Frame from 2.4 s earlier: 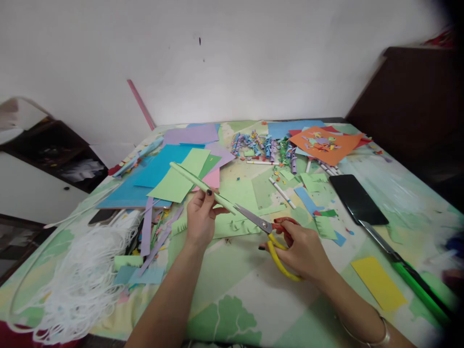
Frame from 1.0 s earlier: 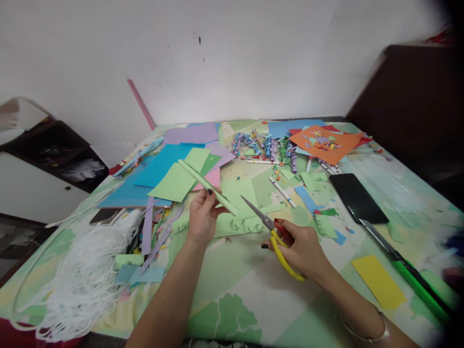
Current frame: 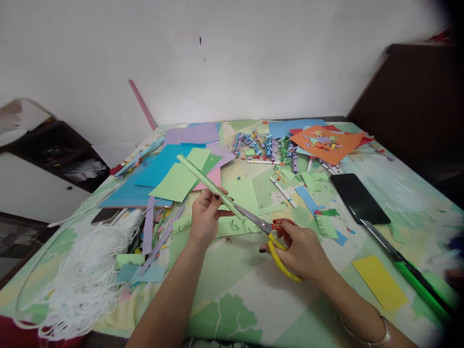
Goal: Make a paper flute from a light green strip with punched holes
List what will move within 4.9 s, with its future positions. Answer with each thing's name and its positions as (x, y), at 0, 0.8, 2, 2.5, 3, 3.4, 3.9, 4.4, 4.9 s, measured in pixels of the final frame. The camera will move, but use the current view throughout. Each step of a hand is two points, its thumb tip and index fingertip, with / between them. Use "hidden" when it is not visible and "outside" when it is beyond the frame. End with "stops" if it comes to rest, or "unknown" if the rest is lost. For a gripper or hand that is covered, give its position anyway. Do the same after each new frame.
light green paper tube with punched holes: (210, 187) (211, 187) (229, 196) (226, 192) (228, 195) (232, 197) (235, 198) (239, 200) (241, 202)
left hand: (222, 192)/(225, 192) (227, 196)/(230, 194) (240, 203)/(244, 199) (241, 204)/(244, 197) (242, 205)/(245, 199) (247, 208)/(248, 200) (250, 210)/(251, 203) (254, 212)/(255, 205) (254, 215)/(256, 200)
right hand: (264, 240)/(280, 241) (266, 239)/(279, 241) (265, 238)/(278, 242) (264, 240)/(277, 240) (264, 239)/(274, 241) (261, 242)/(270, 243) stops

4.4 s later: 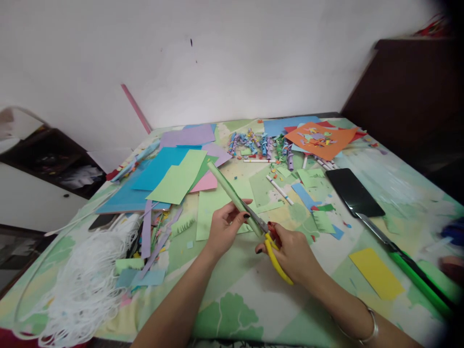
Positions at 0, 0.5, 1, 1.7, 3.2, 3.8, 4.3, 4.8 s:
light green paper tube with punched holes: (235, 199) (237, 202) (244, 203) (249, 208) (260, 217) (263, 219) (260, 221) (273, 234)
scissors with yellow and red handles: (266, 232) (266, 232) (266, 233) (269, 232) (273, 226) (274, 224) (284, 216) (306, 213)
left hand: (250, 211)/(251, 203) (250, 214)/(251, 198) (254, 215)/(255, 196) (259, 221)/(263, 206) (272, 231)/(272, 232) (274, 234)/(274, 237) (267, 229)/(270, 205) (276, 250)/(280, 217)
right hand: (257, 241)/(268, 238) (259, 242)/(267, 239) (258, 248)/(264, 241) (265, 248)/(264, 240) (272, 240)/(270, 245) (271, 239)/(272, 242) (275, 231)/(277, 233) (281, 221)/(285, 228)

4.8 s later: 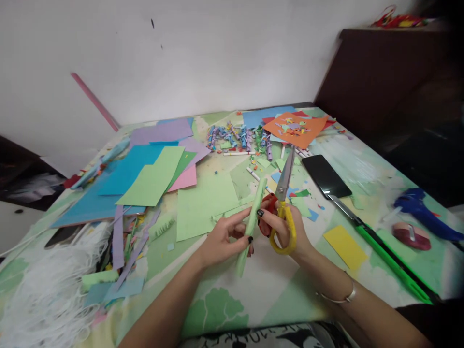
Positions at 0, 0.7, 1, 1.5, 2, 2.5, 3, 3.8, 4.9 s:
light green paper tube with punched holes: (252, 224) (250, 228) (249, 228) (248, 224) (223, 203) (246, 202) (181, 188) (178, 189) (176, 191)
scissors with yellow and red handles: (281, 200) (278, 204) (279, 204) (272, 210) (258, 217) (269, 206) (252, 218) (251, 220) (251, 222)
left hand: (254, 240)/(258, 207) (252, 229)/(261, 214) (251, 230)/(261, 216) (251, 224)/(257, 228) (227, 207)/(231, 198) (248, 224)/(254, 213) (202, 197)/(194, 184) (201, 197)/(193, 189) (206, 206)/(197, 196)
right hand: (258, 210)/(263, 217) (258, 219)/(263, 224) (261, 222)/(266, 227) (256, 225)/(260, 225) (247, 229)/(255, 221) (249, 220)/(252, 211) (247, 228)/(259, 219) (251, 223)/(260, 218) (247, 228)/(263, 228)

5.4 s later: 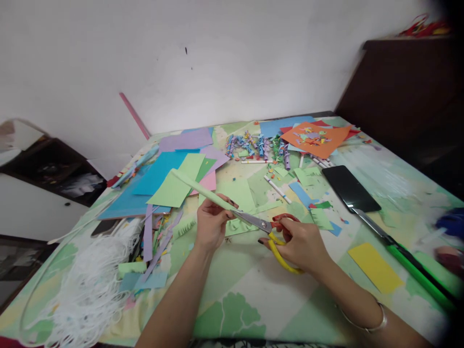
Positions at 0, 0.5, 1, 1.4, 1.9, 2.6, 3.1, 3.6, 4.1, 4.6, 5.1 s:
light green paper tube with punched holes: (209, 195) (216, 198) (221, 200) (221, 202) (224, 205) (232, 213) (236, 217) (240, 218) (240, 220) (236, 220) (217, 197)
scissors with yellow and red handles: (270, 230) (270, 229) (271, 228) (271, 227) (269, 226) (268, 227) (270, 226) (269, 228) (269, 227) (271, 228) (281, 216)
left hand: (237, 212)/(227, 202) (245, 216)/(236, 205) (247, 217)/(240, 205) (249, 217)/(242, 204) (251, 218)/(248, 208) (258, 220)/(258, 215) (264, 227)/(262, 219) (266, 229)/(267, 220) (268, 229)/(268, 221) (239, 205)/(254, 206) (218, 195)/(196, 177)
right hand: (266, 235)/(284, 239) (266, 234)/(283, 238) (265, 235)/(280, 232) (266, 233)/(282, 233) (265, 233)/(278, 224) (267, 233)/(277, 224) (270, 228)/(281, 226) (269, 232)/(279, 226) (274, 229)/(283, 232) (282, 222)/(285, 225) (273, 226)/(291, 225)

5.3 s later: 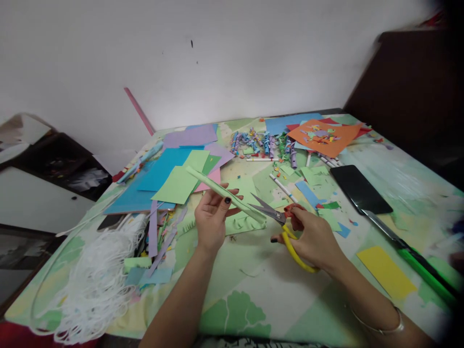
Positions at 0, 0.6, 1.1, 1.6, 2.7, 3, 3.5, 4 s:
light green paper tube with punched holes: (225, 193) (212, 192) (214, 192) (214, 193) (212, 192) (209, 193) stops
left hand: (231, 196)/(225, 184) (220, 194)/(213, 187) (221, 193)/(220, 185) (219, 192)/(218, 185) (221, 195)/(218, 187) (219, 195)/(216, 188) stops

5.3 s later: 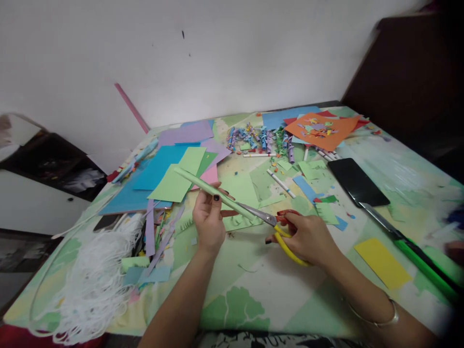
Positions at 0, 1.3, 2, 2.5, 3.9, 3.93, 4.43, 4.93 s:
light green paper tube with punched holes: (216, 193) (218, 193) (222, 196) (221, 195) (223, 193) (223, 193) (224, 196) (224, 199)
scissors with yellow and red handles: (276, 223) (275, 222) (277, 221) (278, 222) (284, 217) (285, 214) (304, 258) (303, 265)
left hand: (221, 192)/(219, 184) (225, 194)/(224, 188) (229, 197)/(227, 190) (228, 196)/(226, 190) (227, 194)/(226, 190) (227, 194)/(225, 190) (232, 193)/(228, 196) (230, 195)/(226, 197)
right hand: (271, 231)/(284, 229) (270, 230)/(285, 228) (271, 230)/(285, 227) (271, 231)/(287, 229) (278, 225)/(288, 222) (281, 223)/(289, 219) (329, 265)/(314, 241) (354, 187)/(365, 194)

